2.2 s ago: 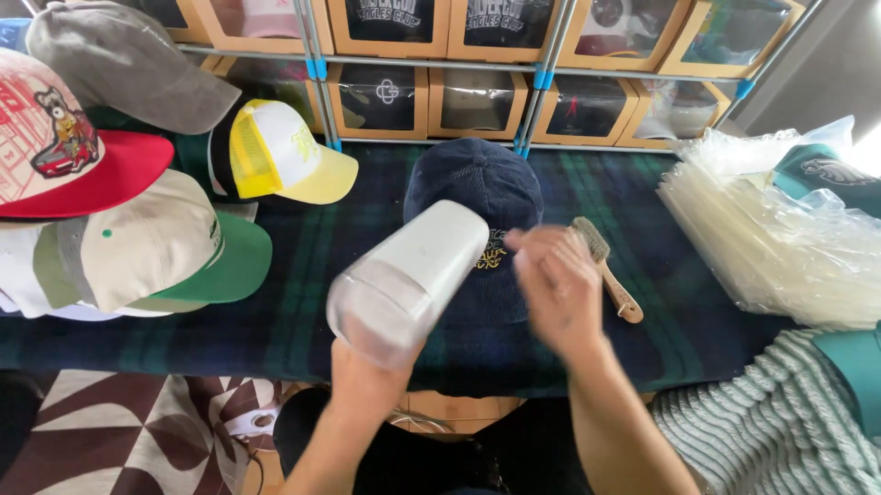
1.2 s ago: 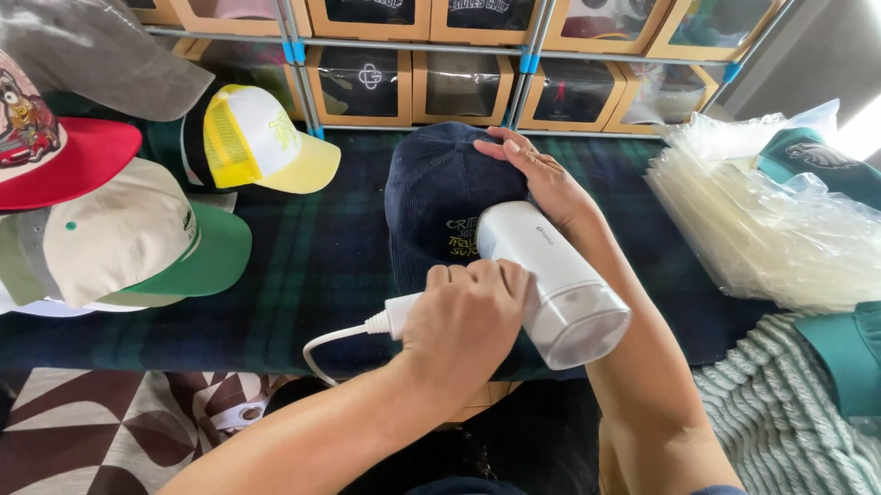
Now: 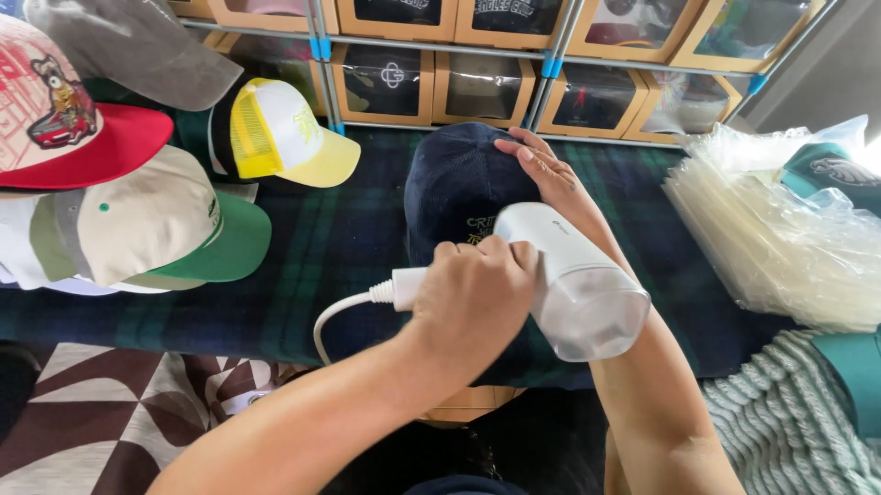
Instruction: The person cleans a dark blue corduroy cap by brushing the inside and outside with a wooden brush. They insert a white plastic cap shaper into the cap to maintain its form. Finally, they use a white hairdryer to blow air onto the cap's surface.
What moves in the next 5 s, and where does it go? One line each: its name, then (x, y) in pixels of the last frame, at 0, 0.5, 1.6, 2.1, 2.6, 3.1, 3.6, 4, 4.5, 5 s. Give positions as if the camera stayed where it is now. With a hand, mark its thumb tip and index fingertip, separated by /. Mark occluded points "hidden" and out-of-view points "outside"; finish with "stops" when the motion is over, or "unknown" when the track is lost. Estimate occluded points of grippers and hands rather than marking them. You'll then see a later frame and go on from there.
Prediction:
white handheld steamer (hairdryer-like): (562, 279) (376, 255) (519, 94) (501, 96) (363, 238) (344, 185) (438, 71) (452, 49) (494, 45) (359, 131)
left hand: (500, 271)/(502, 268) (360, 271)/(343, 261) (470, 144)/(464, 133) (463, 138)/(453, 131) (383, 265)/(378, 261) (355, 211)/(347, 225) (408, 111)/(400, 103) (427, 74)/(412, 66) (472, 63)/(462, 47) (355, 158)/(345, 175)
right hand: (519, 150)/(496, 142) (516, 148)/(497, 138) (520, 156)/(505, 142) (514, 156)/(500, 137) (525, 140)/(500, 133) (513, 144)/(493, 132) (504, 131)/(483, 124) (512, 136)/(496, 125) (525, 137)/(506, 127) (520, 134)/(505, 120)

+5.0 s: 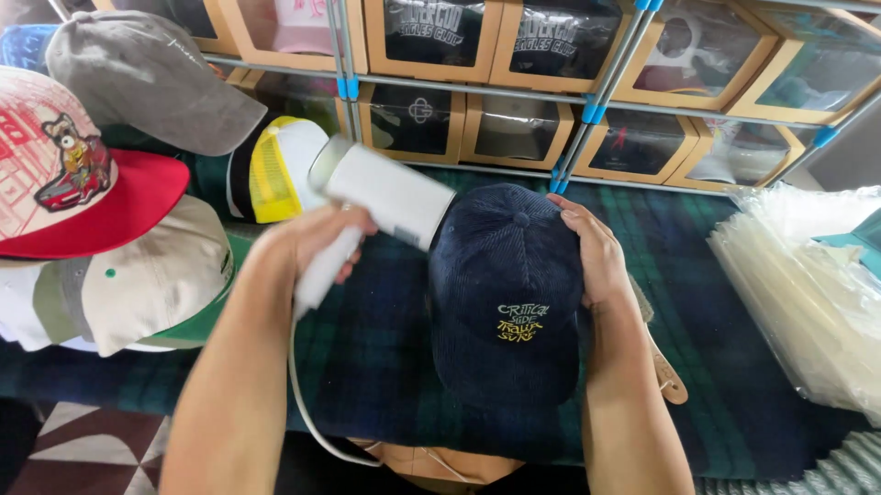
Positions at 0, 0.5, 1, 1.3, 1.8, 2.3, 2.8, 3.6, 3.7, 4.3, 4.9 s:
white handheld steamer (hairdryer-like): (379, 197) (360, 238) (374, 196) (364, 372) (598, 437) (647, 350) (593, 372) (426, 339) (486, 355) (652, 330) (400, 330)
left hand: (373, 228)/(361, 242) (364, 274)/(355, 284) (377, 248)/(364, 256) (372, 426)/(363, 384) outside/(525, 469) (456, 384)/(460, 352) (404, 394)/(430, 372) (396, 396)/(451, 358) (419, 383)/(454, 354) (443, 379)/(457, 349) (395, 388)/(457, 355)
right hand: (558, 216)/(541, 194) (560, 217)/(543, 198) (562, 219)/(544, 201) (612, 273)/(604, 259) outside/(608, 454) (662, 407)/(674, 425) (608, 449)/(639, 450) (480, 407)/(499, 363) (530, 424)/(543, 383) (672, 385)/(672, 378) (447, 388)/(469, 344)

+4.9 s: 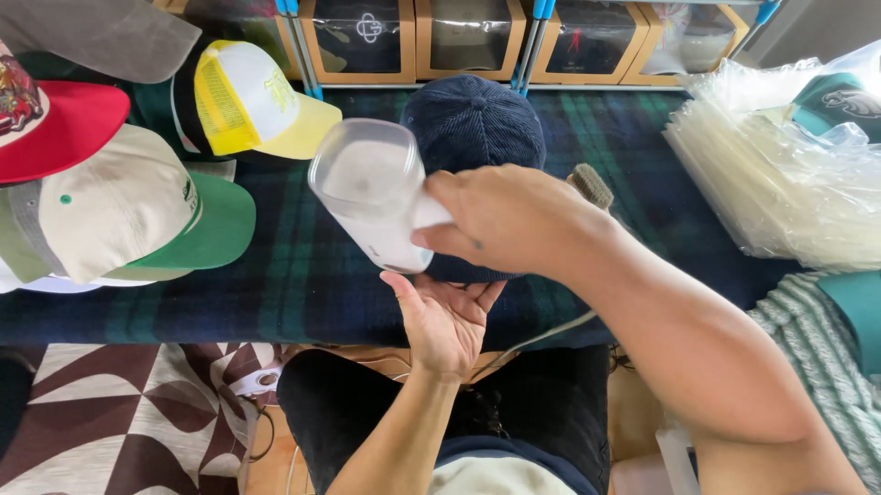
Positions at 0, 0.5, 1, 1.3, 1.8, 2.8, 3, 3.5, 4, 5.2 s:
white handheld steamer (hairdryer-like): (374, 195) (520, 206) (644, 197) (607, 83) outside (555, 7) outside (604, 102) outside (594, 113)
left hand: (379, 267)/(434, 231) (424, 257)/(416, 244) (428, 261)/(435, 250) (428, 261)/(433, 262) (416, 113)/(398, 87) (402, 96)/(433, 97) (399, 97)/(429, 103) (402, 83)/(430, 105) (400, 96)/(437, 110) (401, 84)/(429, 113)
right hand: (425, 240)/(442, 206) (550, 258)/(526, 218) (645, 233)/(637, 234) (613, 139)/(633, 114) (549, 10)/outside (579, 24)/(597, 31) outside (622, 119)/(615, 137) outside (609, 125)/(602, 151)

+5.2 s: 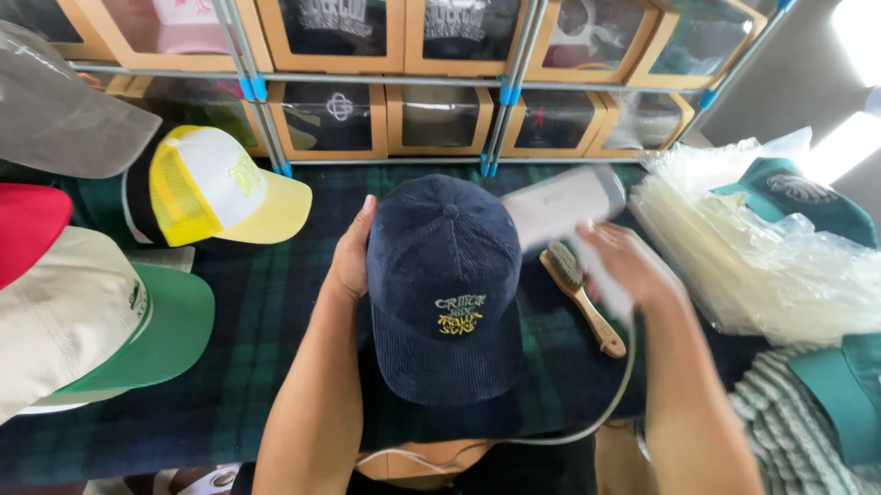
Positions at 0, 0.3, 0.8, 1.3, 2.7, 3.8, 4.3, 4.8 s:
white handheld steamer (hairdryer-like): (564, 209) (610, 244) (531, 164) (673, 161) (471, 107) (475, 104) (308, 194) (315, 173)
left hand: (372, 190)/(401, 217) (373, 189)/(403, 215) (376, 192)/(408, 210) (389, 229)/(412, 215) (417, 116)/(415, 110) (428, 109)/(420, 111) (305, 236)/(292, 244) (315, 217)/(302, 221)
right hand: (580, 224)/(574, 244) (606, 283)/(605, 299) (550, 172)/(555, 193) (605, 248)/(648, 213) (497, 212)/(493, 193) (495, 215)/(486, 187) (510, 218)/(494, 193) (509, 219)/(495, 195)

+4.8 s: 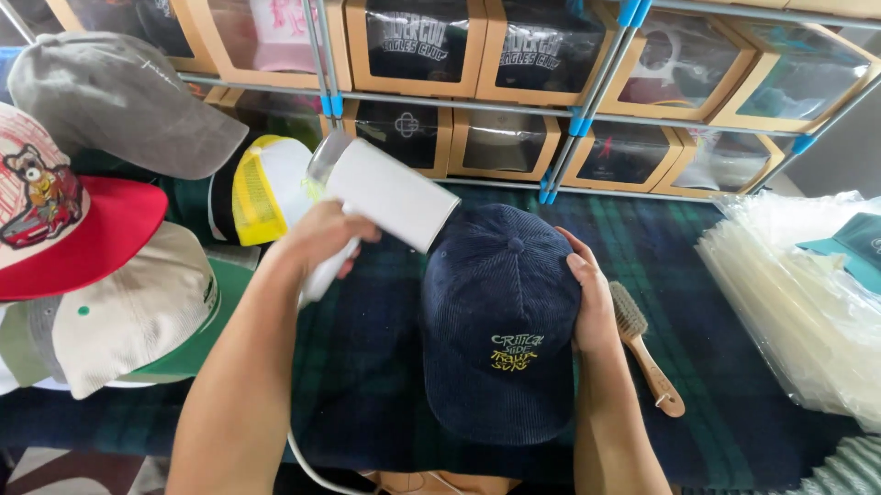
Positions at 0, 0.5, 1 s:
white handheld steamer (hairdryer-like): (381, 193) (391, 197) (396, 172)
left hand: (377, 236)/(363, 238) (383, 235)/(369, 238) (384, 217)/(365, 210)

